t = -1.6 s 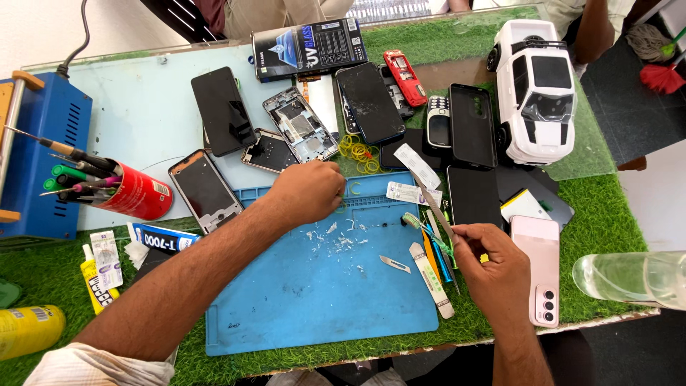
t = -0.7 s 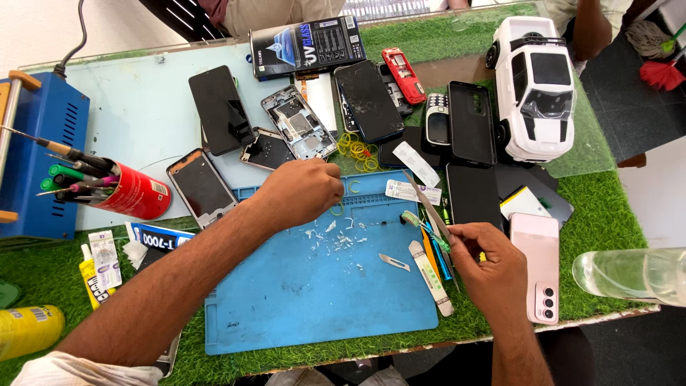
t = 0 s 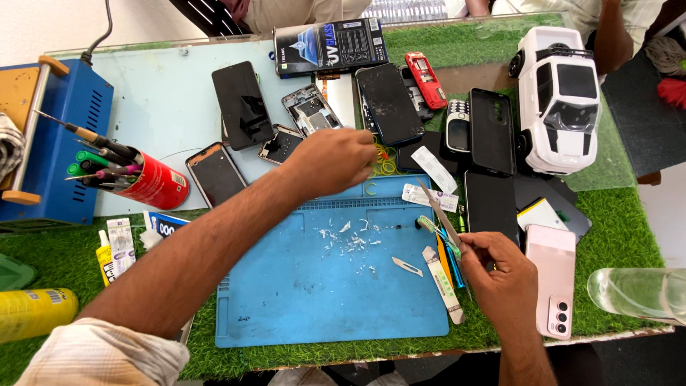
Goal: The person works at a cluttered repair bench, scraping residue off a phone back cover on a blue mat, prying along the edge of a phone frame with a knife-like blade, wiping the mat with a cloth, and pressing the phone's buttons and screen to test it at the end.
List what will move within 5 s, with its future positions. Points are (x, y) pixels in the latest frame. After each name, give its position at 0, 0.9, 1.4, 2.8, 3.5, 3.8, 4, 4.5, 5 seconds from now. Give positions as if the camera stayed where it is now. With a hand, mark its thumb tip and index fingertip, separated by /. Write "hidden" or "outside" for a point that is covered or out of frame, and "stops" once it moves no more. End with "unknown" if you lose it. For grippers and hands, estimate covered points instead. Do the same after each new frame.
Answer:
steel scalpel with long handle: (448, 226) (452, 222) (444, 221) (418, 234) (419, 238) (419, 246) (421, 247) (448, 242) (460, 244)
green toothbrush: (448, 242) (448, 242) (448, 242) (448, 242) (448, 242) (444, 238) (445, 243) (465, 246) (469, 248)
thin small metal blade: hidden (307, 199) (307, 199) (308, 205) (315, 177) (318, 164) (327, 171) hidden hidden
left hand: (365, 173)/(360, 167) (328, 173)/(324, 173) (335, 180)/(332, 171) (307, 198)/(305, 200) (309, 155)/(306, 157) (321, 167)/(313, 164) (325, 177)/(316, 171) (389, 195)/(379, 177) (389, 179)/(387, 171)
right hand: (465, 248)/(462, 237) (466, 247)/(463, 235) (465, 247)/(462, 236) (450, 255)/(450, 246) (450, 258)/(449, 248) (445, 261)/(446, 253) (451, 260)/(453, 253) (477, 254)/(478, 247) (476, 256)/(476, 249)

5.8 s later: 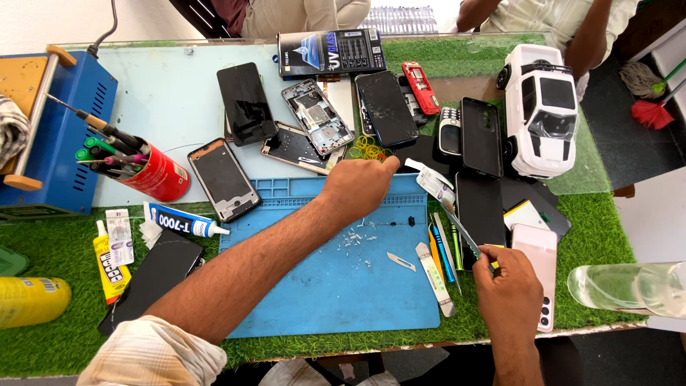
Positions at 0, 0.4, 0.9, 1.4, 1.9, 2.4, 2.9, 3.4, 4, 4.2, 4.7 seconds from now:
blue silicone repair mat: (328, 257) (327, 259) (328, 258) (326, 258) (328, 258) (329, 258) (329, 257) (329, 256) (354, 260) stops
steel scalpel with long handle: (464, 235) (457, 231) (449, 210) (433, 217) stops
green toothbrush: (472, 243) (469, 237) (462, 224) (465, 240) stops
flat metal pry tool with white label: (434, 279) (434, 279) (434, 279) (424, 256) (455, 269) (480, 286) stops
black phone frame with copper edge: (224, 179) (224, 179) (224, 179) (224, 179) (224, 179) (224, 179) (224, 179) (224, 179) (230, 181) (228, 177) (206, 169)
left hand: (382, 178)/(383, 171) (391, 186)/(391, 170) (385, 190)/(389, 184) (387, 184)/(387, 179) (386, 179)/(387, 179) (386, 180)/(387, 177) (386, 179)/(386, 176) (381, 176)/(383, 171) (251, 224)/(243, 189) (275, 223)/(277, 184) (225, 218)/(240, 193)
right hand: (484, 257)/(483, 250) (473, 251)/(472, 246) (465, 225)/(463, 218) (400, 273)/(405, 261) (446, 268)/(451, 266) (414, 235)/(432, 225) (442, 225)/(445, 216) (425, 247)/(428, 232) (447, 249)/(450, 230) stops

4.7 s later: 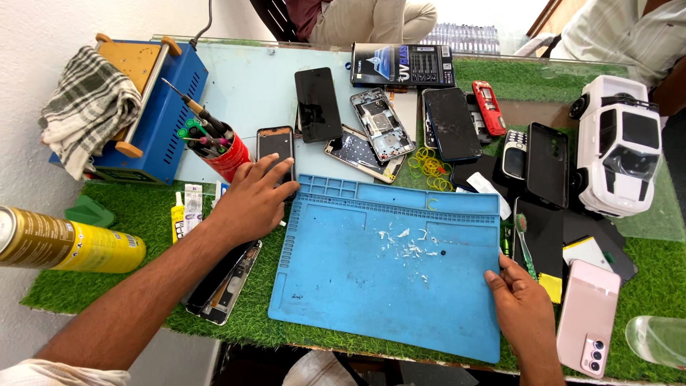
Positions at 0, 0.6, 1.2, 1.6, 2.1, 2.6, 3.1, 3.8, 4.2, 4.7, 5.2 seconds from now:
blue silicone repair mat: (389, 265) (401, 268) (401, 267) (402, 265) (412, 265) (410, 233) (407, 216) (432, 127) (423, 72) (411, 85) (409, 86)
left hand: (277, 207)/(293, 186) (304, 258)/(296, 230) (301, 256)/(304, 238) (301, 260)/(306, 235) (299, 255)/(306, 229) (302, 219)/(310, 195) (299, 207)/(306, 184) (327, 117)/(333, 92) (344, 59)/(354, 32) (336, 72)/(344, 49) (336, 68)/(343, 44)
right hand: (488, 274)/(492, 254) (503, 283)/(501, 273) (492, 326)/(499, 289) (494, 328)/(496, 288) (511, 322)/(511, 282) (513, 290)/(515, 249) (509, 277)/(507, 234) (526, 173)/(522, 131) (490, 107)/(489, 69) (460, 76)/(457, 69) (452, 75)/(455, 76)

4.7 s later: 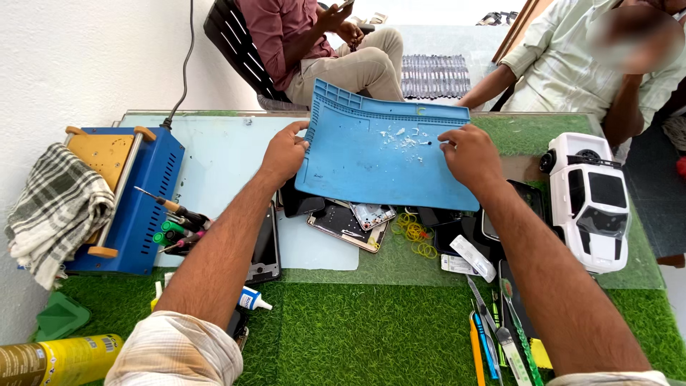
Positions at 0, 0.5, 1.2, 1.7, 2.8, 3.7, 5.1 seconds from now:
pink smartphone: outside outside outside outside (579, 365) (340, 362) (332, 345)
left hand: (314, 137)/(320, 113) (313, 133)/(318, 109) (318, 71)/(304, 46) unknown
right hand: (434, 135)/(431, 127) (427, 132)/(430, 132) (466, 301)/(468, 304) (453, 326)/(456, 322) (555, 367)/(611, 358) (412, 348)/(404, 331) (534, 308)/(533, 309)

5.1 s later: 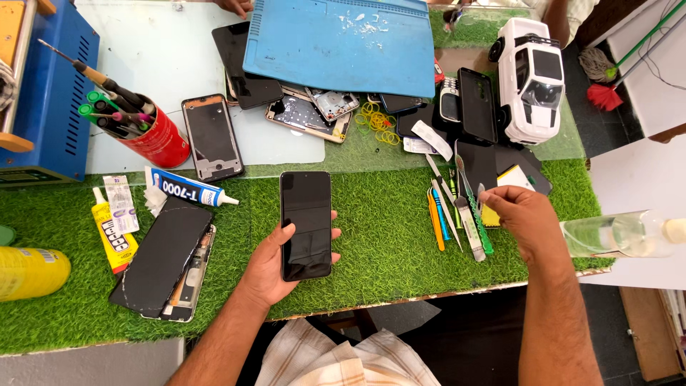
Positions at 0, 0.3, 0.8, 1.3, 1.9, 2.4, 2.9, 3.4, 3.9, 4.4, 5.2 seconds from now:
pink smartphone: (307, 225) (305, 226) (306, 225) (307, 226) (309, 227) (302, 240) stops
steel scalpel with long handle: (439, 179) (439, 179) (439, 179) (439, 179) (439, 179) (439, 179) (439, 179) (439, 179) (449, 181) (477, 212) (502, 143)
loose scalpel blade: (482, 192) (522, 171) (505, 177) stops
steel tweezers: (448, 218) (448, 218) (448, 218) (445, 202) (456, 211) (420, 225) (460, 201) (445, 216) stops
white blade packet with purple print: (420, 146) (420, 146) (420, 146) (420, 146) (420, 146) (420, 146) (420, 146) (420, 146) (420, 146) (420, 146) (452, 134)
left hand: (291, 223)/(318, 204) (292, 225)/(318, 205) (291, 225)/(317, 206) (293, 225)/(318, 205) (281, 215)/(320, 204) (286, 239)/(310, 195) (283, 238)/(309, 196) (282, 237)/(308, 196) (284, 238)/(310, 197) (283, 236)/(310, 196) (291, 242)/(312, 197)
right hand: (483, 194)/(482, 196) (513, 167)/(523, 171) (456, 204)/(459, 203) (448, 215)/(453, 216) (466, 208)/(455, 209) (423, 226)/(421, 220) (459, 212)/(471, 209) (454, 194)/(457, 193) (453, 197)/(458, 197) (461, 223)/(464, 196) (485, 130)/(496, 130)

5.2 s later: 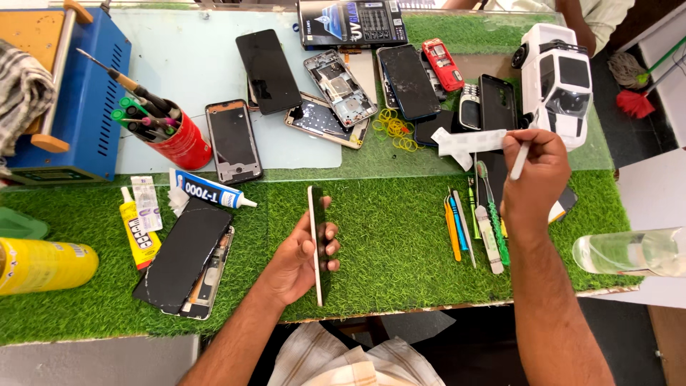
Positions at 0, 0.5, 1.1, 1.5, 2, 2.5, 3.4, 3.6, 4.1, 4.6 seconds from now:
pink smartphone: (318, 246) (326, 244) (325, 244) (326, 251) (326, 251) (321, 244) (350, 268) (356, 270) (358, 274) (361, 261)
steel scalpel with long handle: (523, 152) (447, 257) (414, 278) (385, 267) (387, 269) (412, 277) (423, 288) (430, 287) (432, 290) (450, 276)
white blade packet with purple print: (472, 142) (451, 150) stops
left hand: (305, 246)/(328, 202) (316, 238)/(324, 210) (319, 239)/(325, 207) (317, 242)/(327, 208) (317, 242)/(326, 208) (316, 235)/(326, 204) (334, 253)/(327, 199) (342, 256)/(327, 201) (338, 248)/(337, 206) (363, 265)/(315, 204)
right hand: (506, 138)/(518, 138) (447, 252)/(430, 231) (405, 278)/(393, 268) (376, 269)/(366, 265) (376, 271)/(367, 266) (402, 275)/(383, 260) (417, 285)/(394, 268) (415, 286)/(399, 268) (420, 289)/(401, 272) (448, 272)/(425, 255)

